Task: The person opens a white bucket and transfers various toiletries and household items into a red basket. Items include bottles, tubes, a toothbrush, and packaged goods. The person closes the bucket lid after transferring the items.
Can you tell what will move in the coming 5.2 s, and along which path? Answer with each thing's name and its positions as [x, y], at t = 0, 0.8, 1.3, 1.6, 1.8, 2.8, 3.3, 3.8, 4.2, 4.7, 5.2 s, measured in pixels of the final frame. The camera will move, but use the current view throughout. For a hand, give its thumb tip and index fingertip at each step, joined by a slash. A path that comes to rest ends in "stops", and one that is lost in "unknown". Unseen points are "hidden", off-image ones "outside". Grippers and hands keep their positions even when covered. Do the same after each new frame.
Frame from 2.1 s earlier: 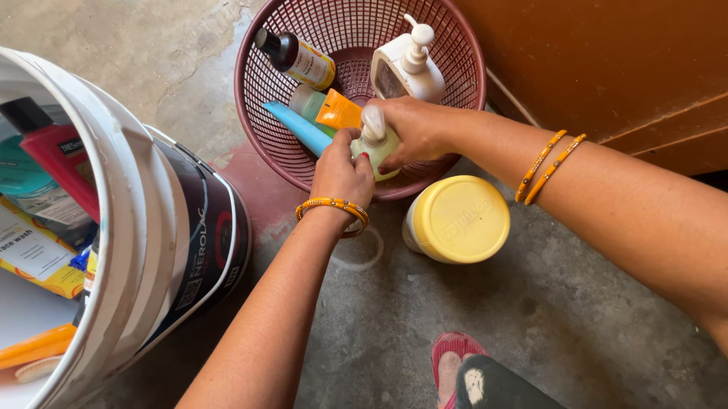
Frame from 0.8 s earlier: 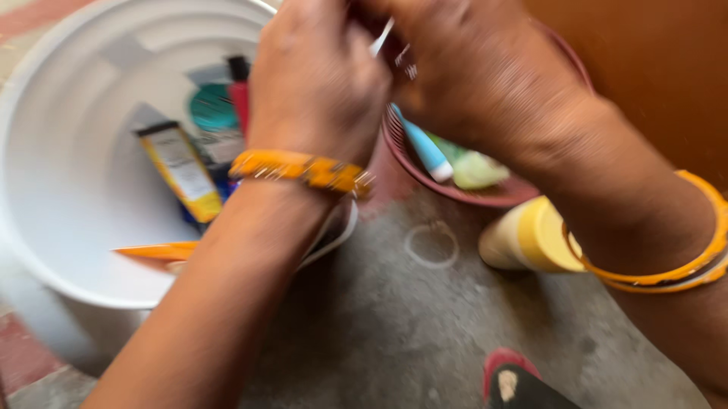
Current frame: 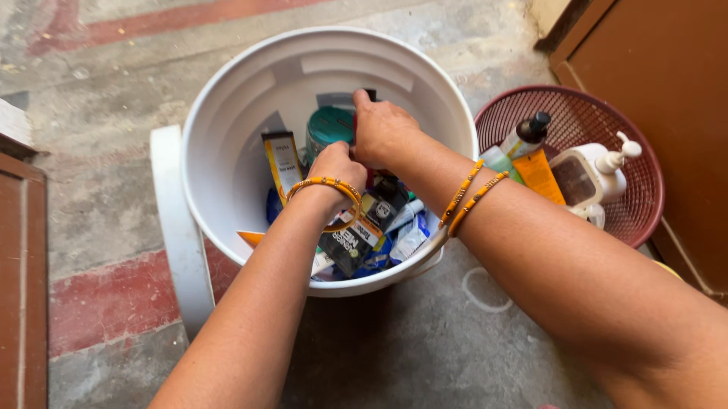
red bottle with black cap: [366, 136] [357, 127] [345, 97] [360, 71] [436, 75] [611, 93] [572, 117] [584, 117] [582, 118] stops
black face wash tube: [355, 233] [355, 233] [355, 233] [355, 233] [355, 233] [355, 233] [355, 233] [355, 233] [355, 233] [344, 201] [333, 167]
left hand: [359, 167]/[352, 160] [358, 178]/[345, 145] [395, 157]/[353, 132] [414, 119]/[376, 103] [489, 95]/[454, 67] [580, 141]/[588, 110] [562, 152]/[570, 125] [594, 115]/[601, 94] [535, 64]/[547, 36] [371, 176]/[367, 153] [327, 196]/[321, 177]
right hand: [355, 152]/[364, 107] [364, 121]/[354, 88] [367, 111]/[365, 54] [389, 65]/[406, 18] [499, 40]/[498, 46] [617, 107]/[655, 62] [577, 128]/[601, 86] [590, 112]/[613, 110] unknown

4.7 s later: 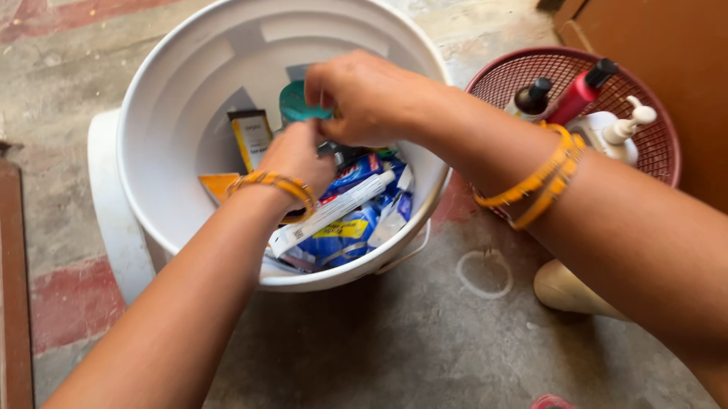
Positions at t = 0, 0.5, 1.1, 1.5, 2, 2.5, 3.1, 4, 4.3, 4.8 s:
black face wash tube: [314, 159] [296, 145] [286, 103] [312, 65] [425, 37] [525, 130] [497, 163] [489, 157] stops
left hand: [329, 155]/[326, 129] [287, 178]/[283, 157] [285, 119]/[274, 102] [300, 86]/[289, 64] [421, 0]/outside [517, 127]/[512, 119] [475, 170]/[478, 150] [424, 84]/[414, 41] [289, 131]/[293, 96] [272, 183]/[283, 166]
right hand: [326, 128]/[318, 101] [329, 176]/[310, 158] [305, 133]/[300, 99] [329, 93]/[328, 76] [450, 23]/[441, 15] [536, 132]/[531, 112] [502, 155]/[512, 125] [420, 39]/[413, 23] [293, 108]/[286, 87] [287, 174]/[283, 148]

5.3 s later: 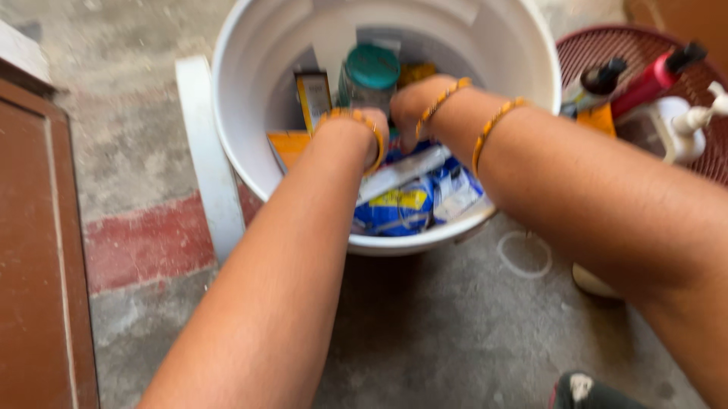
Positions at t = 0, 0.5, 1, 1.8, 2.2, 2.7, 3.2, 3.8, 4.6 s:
blue Rin soap bar: [400, 141] [402, 146] [394, 144] [428, 61] [624, 8] [628, 53] [579, 64] [571, 70] [561, 77]
yellow wrapped soap bar: [416, 74] [416, 74] [416, 74] [416, 74] [416, 74] [416, 74] [416, 74] [416, 74] [426, 94]
left hand: [364, 153]/[369, 139] [371, 159]/[374, 146] [372, 156]/[364, 145] [401, 108]/[387, 93] [574, 37]/[574, 10] [610, 52]/[613, 39] [587, 65]/[589, 50] [629, 25]/[626, 2] [436, 99]/[426, 51]
right hand: [412, 149]/[414, 131] [409, 152]/[409, 127] [402, 154]/[399, 119] [451, 49]/[450, 18] outside [653, 63]/[647, 37] [598, 58]/[591, 48] outside [428, 40]/[429, 22]

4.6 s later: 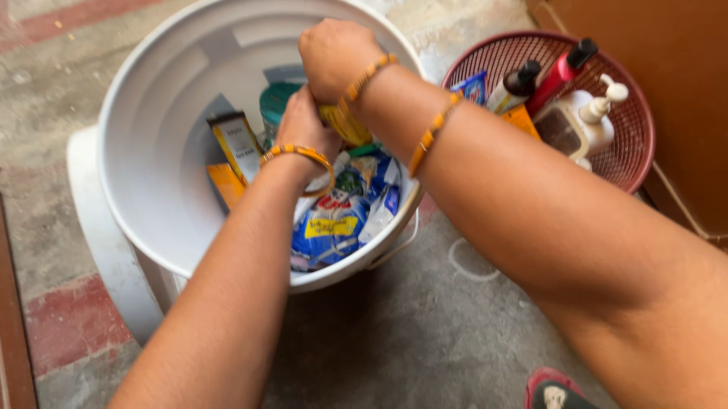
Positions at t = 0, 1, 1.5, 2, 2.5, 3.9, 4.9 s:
yellow wrapped soap bar: [346, 123] [340, 116] [337, 112] [432, 3] [515, 101] [485, 129] [485, 129]
left hand: [343, 129]/[325, 87] [331, 145]/[326, 113] [340, 121]/[297, 80] [478, 28]/outside [529, 136]/[500, 83] [381, 78]/[369, 55] [290, 165]/[266, 130]
right hand: [326, 77]/[325, 61] [337, 113]/[331, 96] [323, 90]/[321, 63] [435, 11]/outside [550, 85]/[519, 69] outside [301, 135]/[272, 87]

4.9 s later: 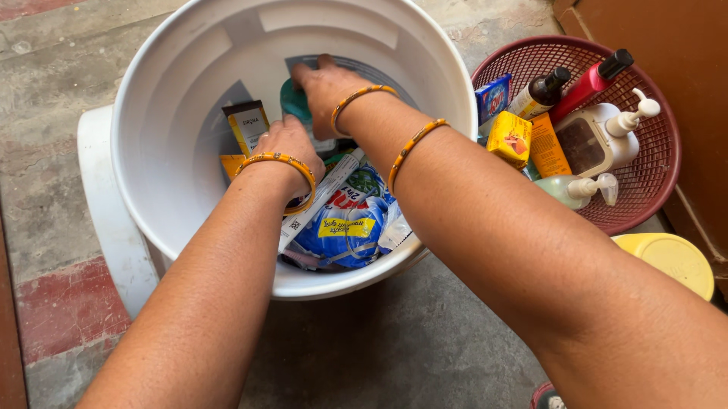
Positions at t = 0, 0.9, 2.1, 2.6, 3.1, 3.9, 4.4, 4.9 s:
clear jar with teal lid: [305, 108] [320, 70] [597, 125] [578, 140] [576, 145] [573, 152] stops
long white tube: [321, 199] [321, 199] [321, 199] [321, 199] [321, 199] [314, 182] [309, 170] [366, 21]
left hand: [313, 168]/[289, 128] [312, 96]/[288, 43] [573, 207]/[582, 176] [587, 189]/[590, 160] [384, 82]/[399, 72] [298, 196]/[298, 187] [281, 180]/[278, 170] [309, 81]/outside
right hand: [327, 137]/[298, 84] [325, 111]/[337, 20] [616, 147]/[648, 85] [591, 154]/[617, 99] [440, 33]/outside [339, 191]/[328, 181] [342, 179]/[335, 157] [438, 50]/[425, 12]

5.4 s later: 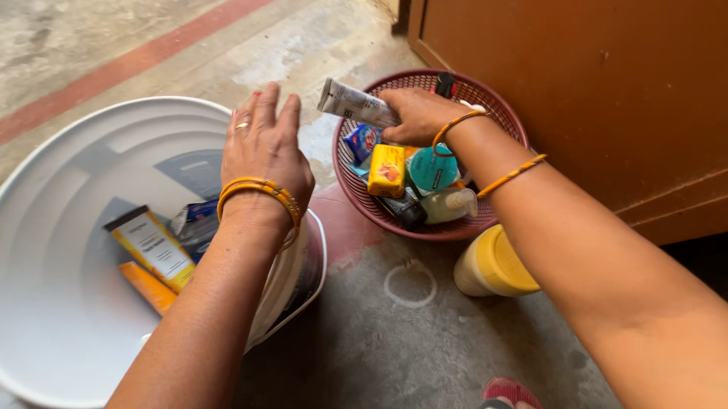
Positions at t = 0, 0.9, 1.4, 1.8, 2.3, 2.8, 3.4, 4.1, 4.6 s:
long white tube: [358, 106] [381, 137] [368, 136] [367, 143] [366, 153] [366, 153] [366, 153] [366, 153] hidden
orange tube with white cap: [149, 287] [149, 287] [149, 287] [149, 287] [163, 296] [177, 304] [190, 269] [166, 256] [173, 147]
left hand: [288, 146]/[291, 95] [376, 170]/[371, 136] [392, 169]/[371, 133] [289, 129]/[270, 83] [137, 283]/[109, 231] [121, 323]/[120, 306] [171, 303]/[156, 287] [167, 286]/[144, 260] [162, 184]/[132, 149]
right hand: [384, 136]/[383, 113] [412, 129]/[411, 129] [388, 131]/[394, 130] [304, 82]/[312, 80] [114, 248]/[114, 242] [127, 296]/[127, 280] [175, 244]/[176, 253] [175, 268]/[160, 244] [203, 160]/[169, 126]

